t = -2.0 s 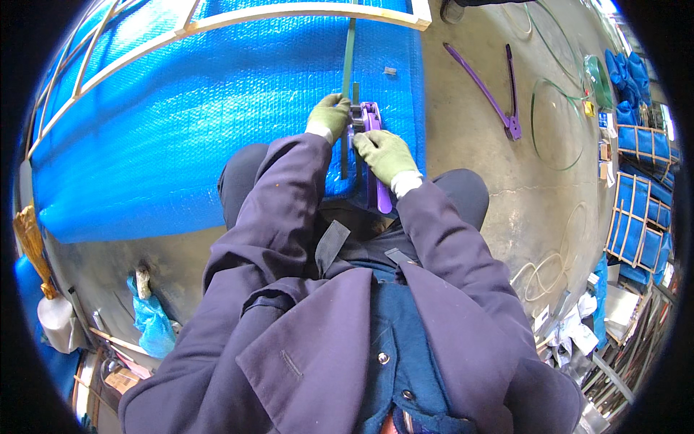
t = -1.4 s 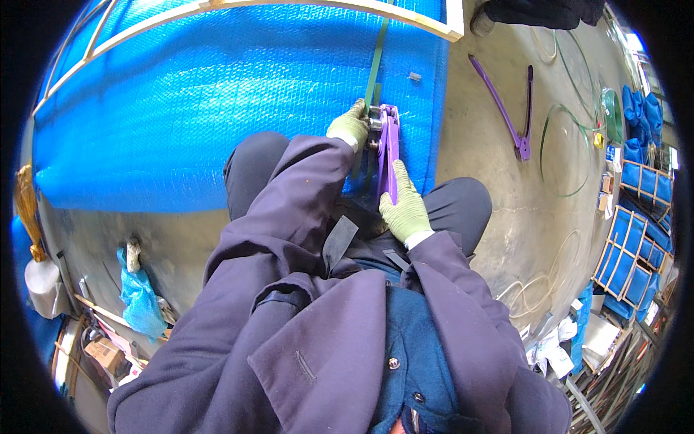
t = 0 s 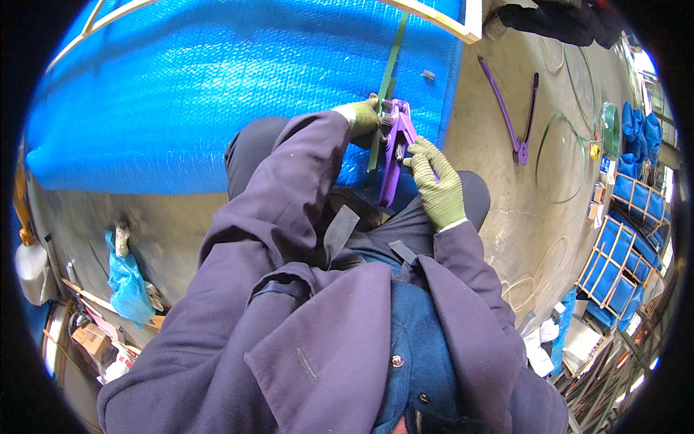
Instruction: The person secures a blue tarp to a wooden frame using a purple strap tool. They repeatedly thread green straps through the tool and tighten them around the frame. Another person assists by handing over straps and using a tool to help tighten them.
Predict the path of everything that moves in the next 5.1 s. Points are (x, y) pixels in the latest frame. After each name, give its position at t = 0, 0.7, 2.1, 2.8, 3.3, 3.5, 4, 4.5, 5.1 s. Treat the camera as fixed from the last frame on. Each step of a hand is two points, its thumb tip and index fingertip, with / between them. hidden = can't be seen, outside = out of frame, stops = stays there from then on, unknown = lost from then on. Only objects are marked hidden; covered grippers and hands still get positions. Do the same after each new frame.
purple strap tensioner: (397, 136) (396, 129) (397, 113) stops
green plastic strap: (388, 74) (397, 74) (406, 59) stops
left hand: (388, 102)/(392, 121) (390, 140)/(384, 130) (398, 140)/(380, 107) (400, 147)/(382, 111) (403, 187)/(411, 180) (404, 189)/(425, 177) (406, 182)/(418, 173) (406, 178)/(417, 171) (408, 176)/(417, 169)
right hand: (413, 157)/(411, 148) (408, 168)/(407, 156) (448, 70)/(445, 66) (439, 114)/(432, 103) (419, 130)/(416, 117) (440, 59)/(428, 62) (445, 66)/(436, 64) (453, 49)/(444, 43) (453, 72)/(444, 63)

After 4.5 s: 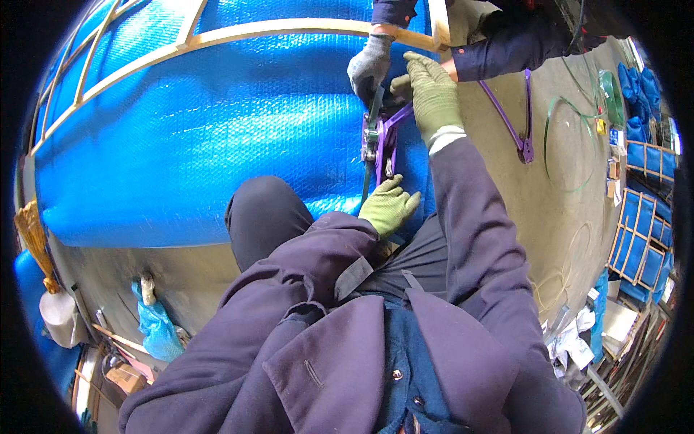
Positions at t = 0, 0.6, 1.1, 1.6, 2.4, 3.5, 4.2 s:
left hand: (405, 207)/(415, 198) (406, 205)/(415, 195) (417, 197)/(420, 195) (408, 204)/(416, 196) (414, 200)/(417, 195) (403, 196)/(409, 182) (398, 198)/(396, 195)
right hand: (418, 70)/(410, 63) (422, 97)/(412, 87) (401, 180)/(402, 159) (411, 79)/(400, 73) (406, 141)/(398, 127) (408, 137)/(394, 129) (392, 151)/(392, 138)

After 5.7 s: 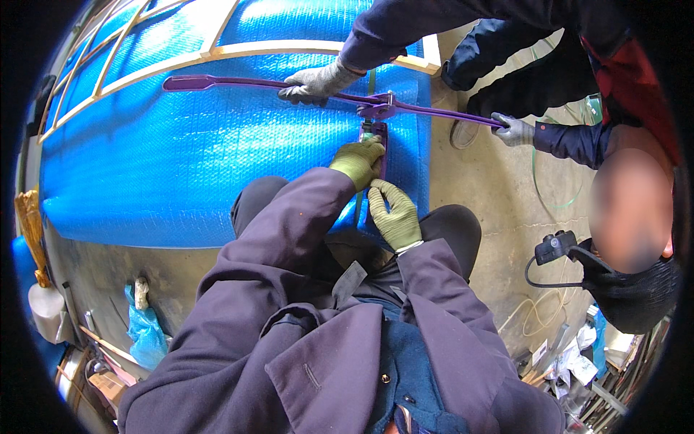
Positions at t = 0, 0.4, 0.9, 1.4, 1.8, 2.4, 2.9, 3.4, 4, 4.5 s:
left hand: (377, 163)/(381, 151) (377, 162)/(382, 150) (376, 163)/(383, 152) (384, 168)/(385, 155) (375, 165)/(378, 153) (379, 170)/(381, 153) (384, 157)/(383, 141) (388, 153)/(385, 141) (383, 154)/(386, 140) (353, 143)/(346, 131)
right hand: (373, 191)/(375, 184) (373, 190)/(375, 184) (376, 189)/(377, 184) (383, 180)/(381, 180) (384, 177)/(386, 170) (370, 180)/(378, 170) (381, 186)/(380, 171) (383, 201)/(381, 189) (373, 177)/(379, 176) (387, 169)/(401, 173)

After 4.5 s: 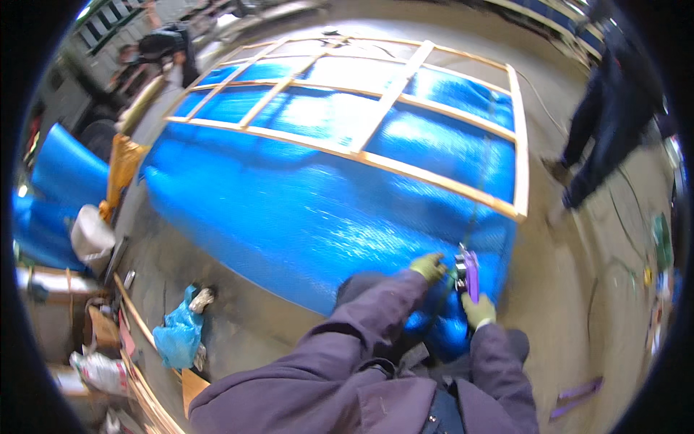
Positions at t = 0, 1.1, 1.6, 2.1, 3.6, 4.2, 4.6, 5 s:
purple strap tensioner: (468, 273) (524, 403) stops
left hand: (444, 268)/(441, 257) (432, 296)/(433, 279) (416, 297)/(414, 279) (340, 275)/(326, 257) stops
right hand: (464, 295)/(473, 301) (518, 374)/(514, 375) (521, 258)/(527, 252) (493, 216)/(504, 192) (485, 214)/(490, 202) stops

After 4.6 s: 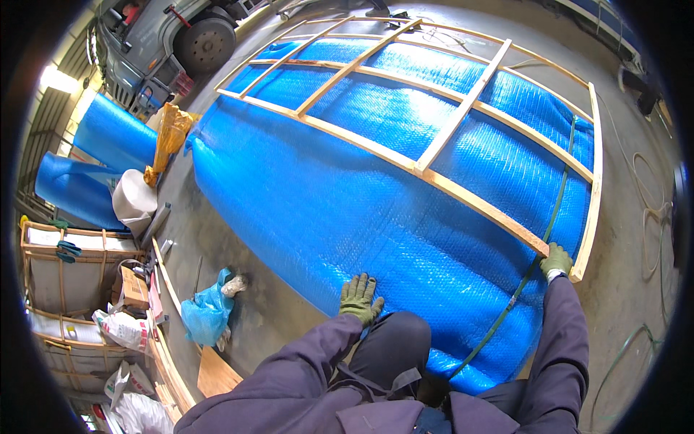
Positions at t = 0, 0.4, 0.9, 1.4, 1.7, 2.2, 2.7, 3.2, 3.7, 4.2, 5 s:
wooden lattice frame: (410, 79) (411, 81) (414, 85) (412, 83) (412, 83) (412, 83) (412, 83) (550, 75) (506, 95) (525, 75) (500, 167)
right hand: (545, 260)/(553, 248) (545, 260)/(552, 248) (546, 260)/(550, 248) (521, 313)/(529, 301) (529, 387)/(534, 379) outside unknown

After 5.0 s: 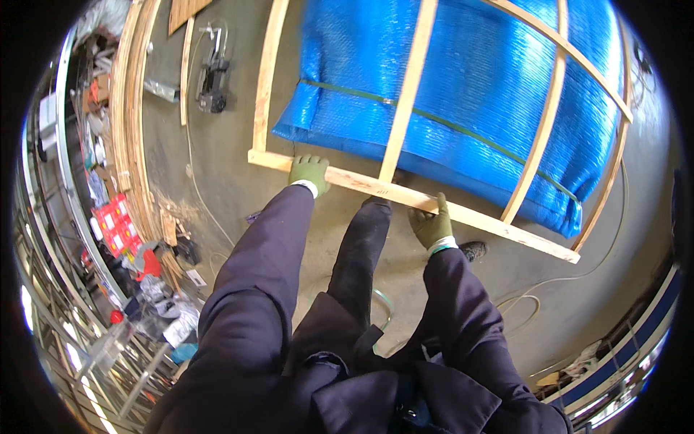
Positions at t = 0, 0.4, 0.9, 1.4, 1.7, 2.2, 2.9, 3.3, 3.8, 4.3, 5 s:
wooden lattice frame: (504, 60) (493, 4) stops
left hand: (327, 184)/(325, 163) (344, 200)/(339, 192) (319, 264)/(318, 260) (290, 302)/(290, 291) (259, 295)/(263, 286) (206, 279)/(212, 275) (244, 294)/(254, 291) (258, 286)/(271, 283) (267, 294)/(282, 293) (232, 295)/(244, 292) (189, 266)/(197, 262)
right hand: (444, 194)/(429, 196) (462, 202)/(452, 205) (449, 249)/(440, 241) (457, 302)/(454, 303) (452, 313)/(462, 298) (251, 260)/(261, 265) (224, 220)/(250, 212) (186, 171)/(210, 156) (146, 180)/(162, 163) (218, 223)/(232, 211) (292, 253)/(303, 245)

